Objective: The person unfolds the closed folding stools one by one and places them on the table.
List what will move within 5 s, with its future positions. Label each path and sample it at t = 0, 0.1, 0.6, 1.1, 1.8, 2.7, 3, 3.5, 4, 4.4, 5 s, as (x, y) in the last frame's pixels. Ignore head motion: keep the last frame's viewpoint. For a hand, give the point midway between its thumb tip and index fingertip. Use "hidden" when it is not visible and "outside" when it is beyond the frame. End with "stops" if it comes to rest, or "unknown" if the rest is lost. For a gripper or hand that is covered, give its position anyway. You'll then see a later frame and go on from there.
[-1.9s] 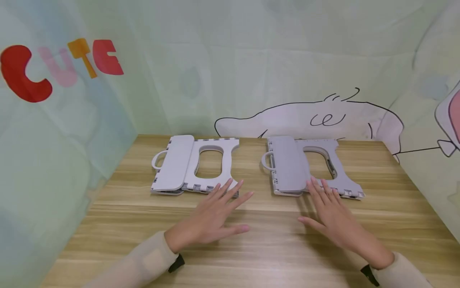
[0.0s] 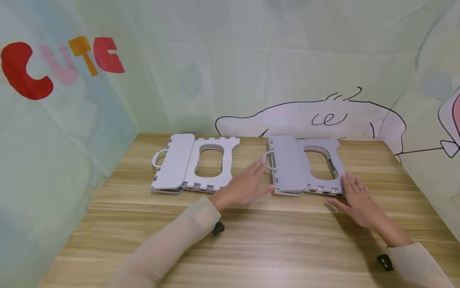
gray folding stool: (305, 165) (305, 165) (305, 165) (305, 165) (305, 165) (306, 163) (308, 161) (313, 158) (320, 155) (326, 152) (332, 149)
left hand: (261, 172) (262, 169) (262, 161) (264, 159) (259, 156) (259, 145) (260, 142) (264, 136) (276, 126) (288, 117) (301, 110)

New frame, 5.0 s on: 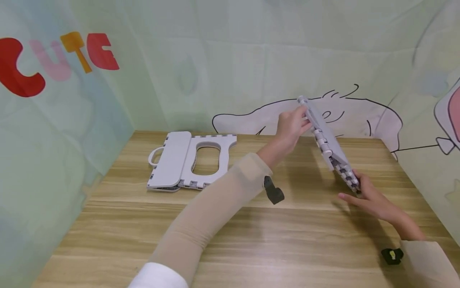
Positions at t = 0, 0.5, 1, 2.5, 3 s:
gray folding stool: (329, 146) (337, 144) (344, 141) (363, 142) (368, 139)
left hand: (298, 108) (312, 100) (323, 109) (360, 101) (375, 84)
right hand: (336, 180) (340, 180) (343, 180) (351, 173) (352, 173)

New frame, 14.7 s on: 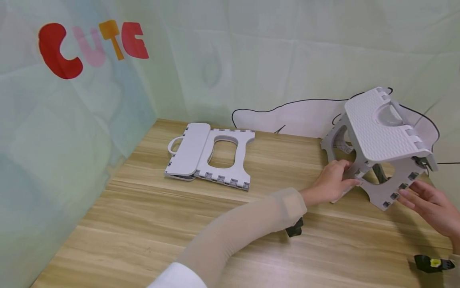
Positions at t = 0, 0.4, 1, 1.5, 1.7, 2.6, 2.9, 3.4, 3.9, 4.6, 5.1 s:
left hand: (345, 174) (343, 174) (341, 174) (341, 174) (342, 173) (336, 125) (349, 117) (369, 115) (371, 115) unknown

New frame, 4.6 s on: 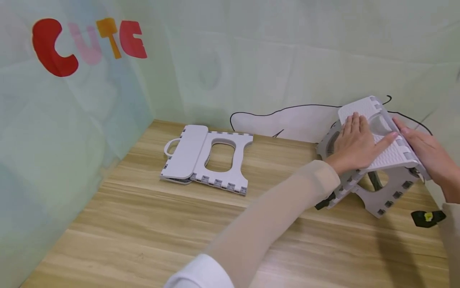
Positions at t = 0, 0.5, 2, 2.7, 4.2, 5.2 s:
right hand: (385, 124) (384, 126) (378, 127) (372, 129) (372, 129) (353, 127)

